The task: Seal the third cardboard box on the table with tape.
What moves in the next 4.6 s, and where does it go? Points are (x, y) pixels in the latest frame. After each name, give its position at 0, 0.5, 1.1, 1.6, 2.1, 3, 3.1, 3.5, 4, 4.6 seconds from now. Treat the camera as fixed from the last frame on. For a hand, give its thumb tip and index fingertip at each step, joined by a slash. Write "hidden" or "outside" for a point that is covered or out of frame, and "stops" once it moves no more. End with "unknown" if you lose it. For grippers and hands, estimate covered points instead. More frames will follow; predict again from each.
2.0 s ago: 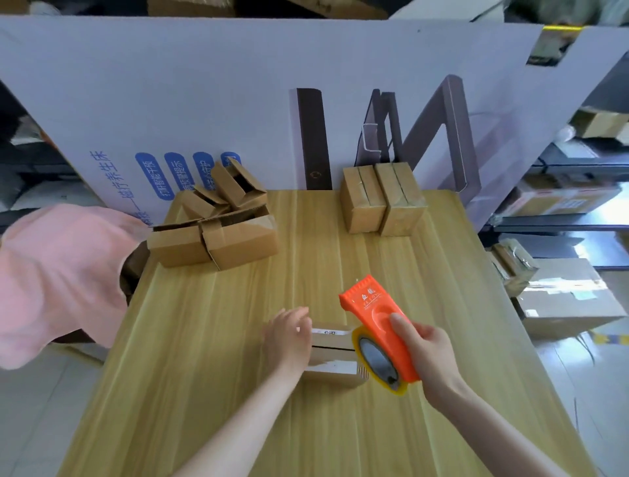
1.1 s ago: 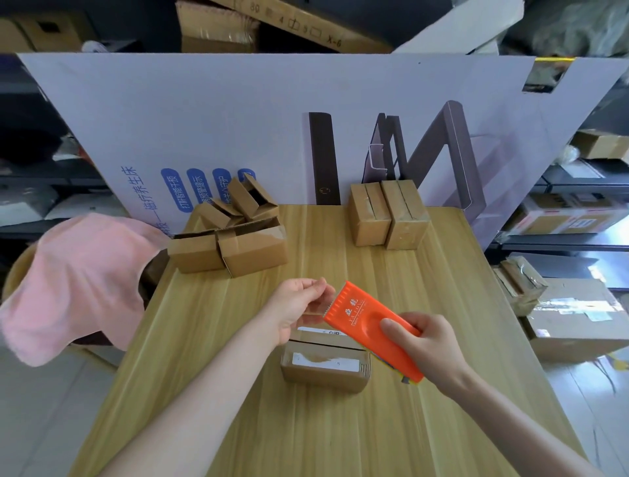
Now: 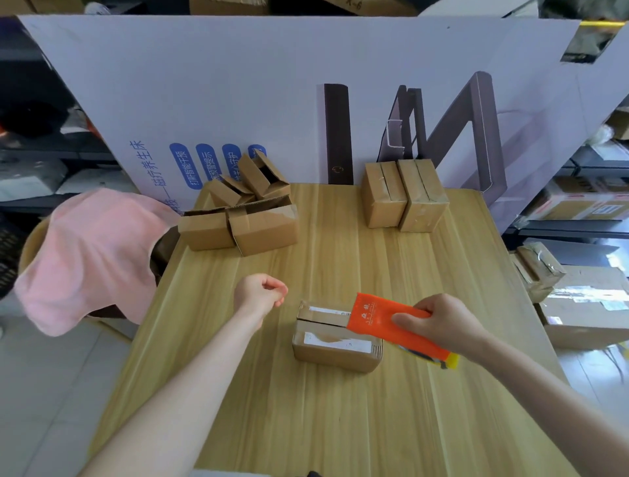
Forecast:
orange tape dispenser with tape roll: (401, 329) (374, 324) (363, 325) (363, 325) (364, 325) (409, 334) (428, 338) (431, 346) (420, 332) (410, 355)
small cardboard box with white labels: (338, 336) (338, 336) (338, 336) (338, 336) (336, 337) (345, 335) (344, 334) (348, 334) (344, 335) (337, 349)
left hand: (281, 293)/(283, 291) (273, 310)/(273, 310) (292, 324)/(289, 322) (275, 315)/(262, 311) (303, 324)/(312, 327) (328, 295)/(322, 319) (328, 295)/(321, 319) (329, 297)/(323, 315) (363, 313)/(351, 322) (346, 323)/(337, 335)
right hand: (393, 316)/(411, 330) (360, 308)/(384, 314) (353, 311)/(378, 315) (355, 312)/(379, 317) (352, 309)/(377, 314) (400, 321)/(420, 333) (420, 327)/(440, 339) (423, 334)/(444, 345) (402, 314)/(417, 315) (395, 338)/(406, 351)

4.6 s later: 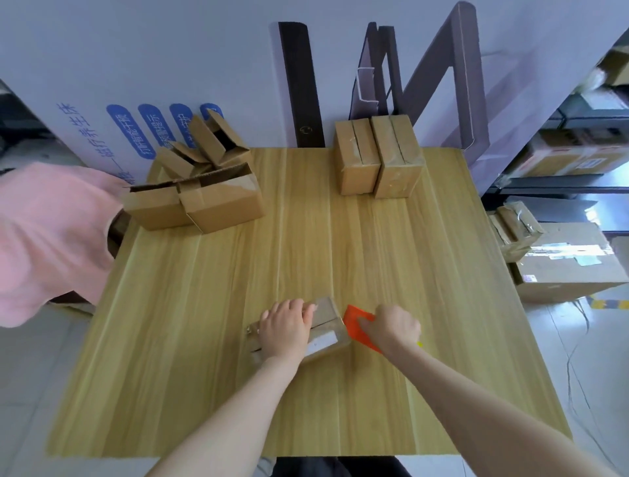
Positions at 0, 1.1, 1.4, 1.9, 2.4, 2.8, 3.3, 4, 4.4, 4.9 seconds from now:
orange tape dispenser with tape roll: (378, 332) (381, 325) (378, 329) (423, 373) (399, 363) (383, 353) (390, 335) (372, 314) (370, 313) (376, 312)
small cardboard box with white labels: (299, 333) (300, 350) (300, 350) (300, 350) (300, 350) (302, 346) (310, 358) (341, 337) stops
left hand: (311, 303)/(303, 315) (342, 277)/(339, 281) (324, 275)/(323, 271) (308, 269)/(304, 270) (308, 280)/(305, 284) (299, 279)/(277, 275) (315, 299)/(301, 306) (310, 301)/(314, 307) (323, 307)/(336, 295) (333, 297)/(340, 283)
right hand: (364, 315)/(375, 327) (395, 330)/(397, 332) (384, 325)/(400, 338) (429, 364)/(436, 385) (403, 350)/(415, 373) (382, 338)/(398, 360) (378, 313)/(396, 331) (390, 295)/(389, 330) (382, 299)/(377, 330) (391, 295)/(383, 326)

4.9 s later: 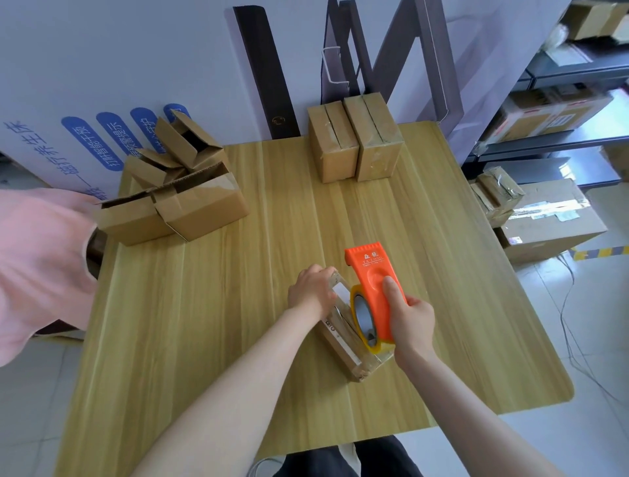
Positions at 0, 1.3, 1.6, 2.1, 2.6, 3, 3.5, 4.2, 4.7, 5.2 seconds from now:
orange tape dispenser with tape roll: (374, 296) (370, 299) (365, 299) (400, 269) (388, 301) (371, 296) (359, 302) (372, 311) (401, 349) (382, 337)
small cardboard box with white labels: (346, 325) (344, 327) (343, 331) (351, 334) (302, 326) (297, 331) stops
left hand: (329, 288)/(334, 272) (299, 302)/(295, 295) (293, 309)/(295, 299) (323, 301)/(326, 268) (303, 291)/(286, 278) (330, 244)/(336, 253) (313, 272)/(316, 266) (297, 244)/(300, 247) (303, 263)/(304, 264) (309, 273)/(298, 265)
right hand: (387, 277)/(383, 309) (383, 282)/(380, 309) (377, 278)/(376, 307) (418, 255)/(409, 281) (397, 291)/(398, 315) (380, 288)/(382, 306) (371, 299)/(376, 304) (378, 301)/(395, 322) (403, 334)/(418, 358) (383, 322)/(399, 346)

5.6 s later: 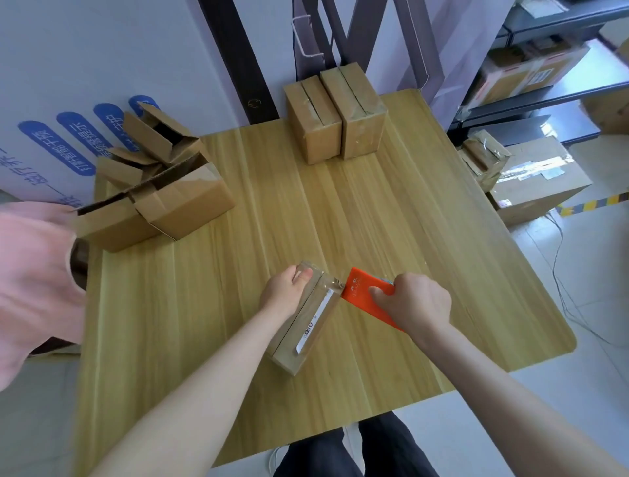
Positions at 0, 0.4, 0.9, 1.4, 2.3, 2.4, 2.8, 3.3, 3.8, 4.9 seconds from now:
orange tape dispenser with tape roll: (383, 302) (381, 290) (375, 278) (378, 277) (378, 277) (378, 277) (375, 277) (379, 277) (403, 272) (373, 184)
small cardboard box with white labels: (304, 319) (318, 323) (344, 311) (345, 311) (350, 311) (350, 311) (346, 310) (348, 311) (348, 311) (270, 139)
left hand: (307, 267)/(299, 288) (303, 273)/(290, 272) (309, 286)/(305, 285) (321, 284)/(324, 255) (326, 280)/(305, 230) (310, 286)/(288, 267) (312, 287)/(306, 282) (309, 291)/(306, 276) (325, 259)/(329, 260) (269, 154)/(255, 159)
right hand: (377, 283)/(400, 301) (372, 274)/(389, 287) (389, 255)/(385, 286) (392, 254)/(386, 288) (393, 254)/(384, 283) (392, 253)/(384, 282) (389, 253)/(382, 283) (397, 251)/(389, 283) (424, 251)/(418, 281) (384, 163)/(380, 190)

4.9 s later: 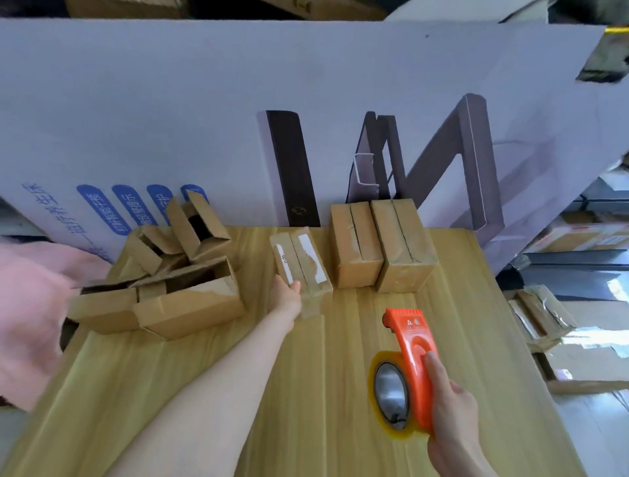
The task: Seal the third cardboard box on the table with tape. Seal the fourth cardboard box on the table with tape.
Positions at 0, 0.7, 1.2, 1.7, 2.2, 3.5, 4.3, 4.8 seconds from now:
orange tape dispenser with tape roll: (407, 372) (370, 336) (314, 380) (322, 449) outside outside outside outside
small cardboard box with white labels: (301, 263) (316, 248) stops
plain brown cardboard box: (189, 298) (189, 298) (191, 295) (190, 300) (271, 449) outside stops
left hand: (294, 280)/(279, 277) (288, 277)/(285, 254) (199, 288)/(190, 271) (201, 290)/(189, 263) (279, 459)/(278, 401) outside outside outside/(257, 468)
right hand: (425, 350)/(414, 381) (382, 313)/(379, 341) (328, 354)/(327, 390) (345, 423)/(332, 460) (381, 460)/outside outside outside outside

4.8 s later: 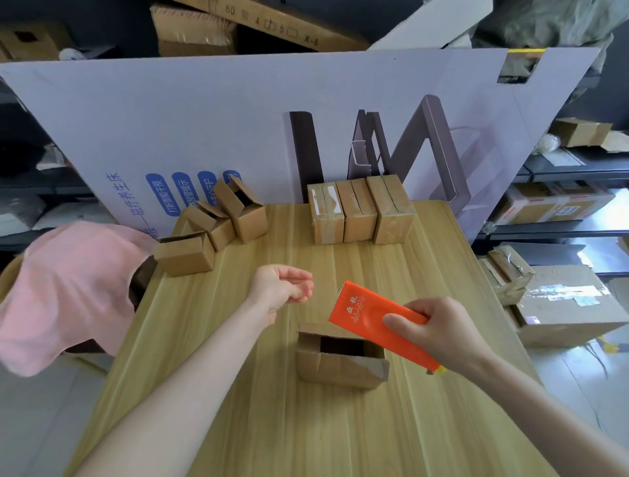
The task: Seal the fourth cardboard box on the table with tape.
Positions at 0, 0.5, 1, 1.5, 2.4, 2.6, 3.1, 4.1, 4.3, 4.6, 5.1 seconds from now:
orange tape dispenser with tape roll: (386, 327) (386, 333) (367, 339) (357, 340) (358, 338) (362, 337) (426, 353) (421, 350) (415, 351) (422, 355) (422, 312)
plain brown cardboard box: (342, 356) (342, 356) (342, 356) (342, 356) (345, 356) (344, 355) (341, 354) (340, 351) (341, 350) (332, 345) (334, 349)
left hand: (307, 293)/(307, 282) (284, 328)/(284, 317) (279, 344)/(277, 335) (288, 350)/(287, 342) (314, 315)/(321, 321) (310, 314)/(314, 331) (313, 313)/(312, 327) (366, 330)/(352, 328) (366, 330)/(352, 331) (347, 321)/(332, 325) (356, 266)/(368, 282)
right hand: (385, 318)/(396, 329) (370, 315)/(390, 326) (352, 330)/(373, 332) (346, 329)/(369, 329) (346, 325)/(371, 327) (351, 325)/(378, 332) (417, 343)/(440, 354) (401, 332)/(419, 332) (398, 337)/(412, 339) (424, 339)/(440, 364) (437, 308)/(429, 315)

